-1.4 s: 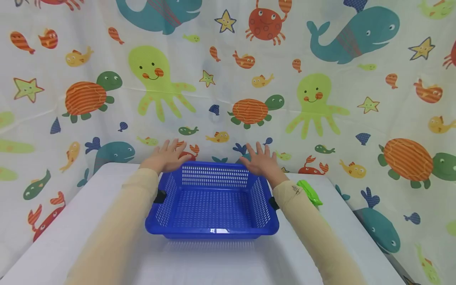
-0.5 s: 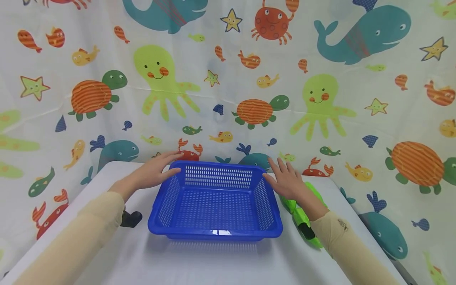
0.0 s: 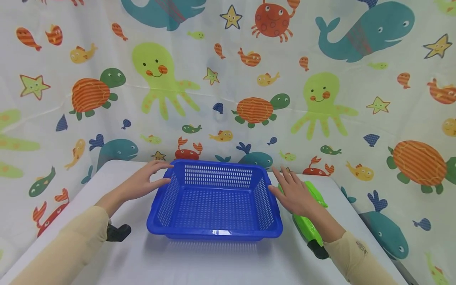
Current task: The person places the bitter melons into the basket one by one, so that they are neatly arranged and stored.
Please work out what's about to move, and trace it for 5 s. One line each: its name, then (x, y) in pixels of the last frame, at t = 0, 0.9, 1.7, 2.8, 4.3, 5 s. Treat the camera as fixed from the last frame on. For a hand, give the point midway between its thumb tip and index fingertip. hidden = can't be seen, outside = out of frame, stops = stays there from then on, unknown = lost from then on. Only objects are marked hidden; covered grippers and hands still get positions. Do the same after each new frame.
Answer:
green bitter melon: hidden hidden (319, 223) (319, 223) (291, 192) (261, 176)
right hand: (269, 178) (283, 187) (310, 210) (311, 218) (287, 186) (254, 170)

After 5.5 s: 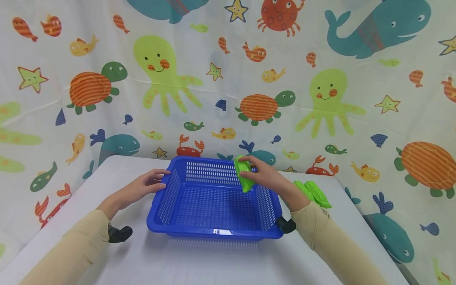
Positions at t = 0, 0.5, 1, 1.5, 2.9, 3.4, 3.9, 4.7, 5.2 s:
green bitter melon: (244, 174) (229, 177) (210, 182) (199, 190) (193, 191) (189, 185) (187, 185) (187, 191) (187, 192)
right hand: (235, 167) (218, 170) (199, 176) (188, 186) (181, 186) (178, 180) (177, 180) (181, 182) (193, 177)

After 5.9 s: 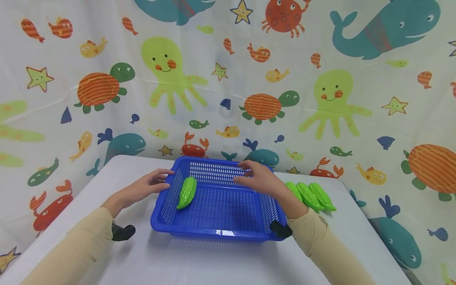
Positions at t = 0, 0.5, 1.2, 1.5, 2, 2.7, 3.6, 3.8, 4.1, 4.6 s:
green bitter melon: (310, 227) (310, 227) (310, 227) (310, 227) (312, 229) (312, 229) (308, 222) (304, 205) (289, 189) (267, 173)
right hand: (232, 174) (267, 178) (297, 202) (301, 214) (301, 224) (300, 228) (299, 214) (298, 198) (284, 182) (261, 166)

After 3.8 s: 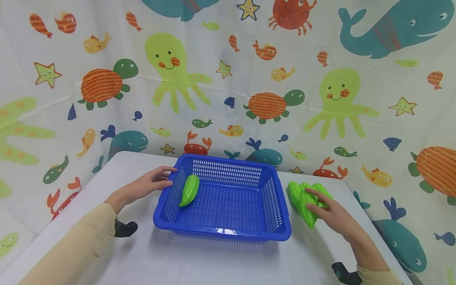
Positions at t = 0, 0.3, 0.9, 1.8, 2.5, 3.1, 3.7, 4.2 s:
green bitter melon: (308, 207) (293, 190) (271, 174) (243, 171) (226, 181) (212, 190) (207, 195) (204, 194)
right hand: (302, 199) (288, 182) (265, 165) (236, 162) (215, 173) (201, 184) (197, 188) (196, 188)

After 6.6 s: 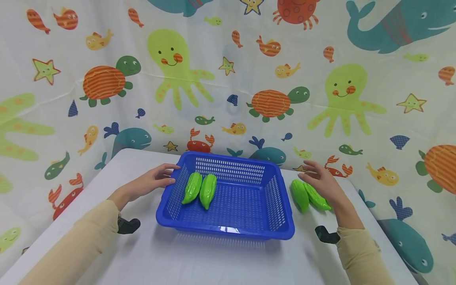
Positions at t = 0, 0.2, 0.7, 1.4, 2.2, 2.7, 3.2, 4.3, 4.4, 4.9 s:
green bitter melon: (329, 195) (328, 195) (328, 194) (332, 195) (335, 192) (309, 171) (274, 167) (237, 178) (235, 179) (229, 187)
right hand: (297, 168) (305, 174) (319, 187) (326, 195) (329, 186) (304, 162) (268, 160) (228, 172) (225, 174) (219, 183)

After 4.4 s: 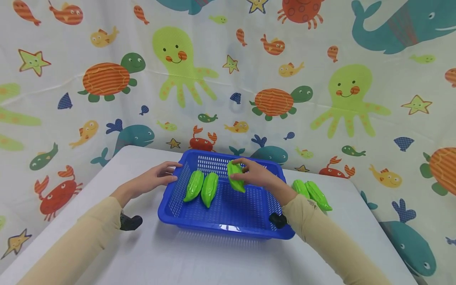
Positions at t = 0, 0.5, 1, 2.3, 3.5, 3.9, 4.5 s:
green bitter melon: (236, 177) (230, 184) (225, 186) (224, 174) (222, 189) stops
right hand: (226, 171) (220, 180) (217, 182) (218, 168) (250, 159) (271, 161) (294, 171)

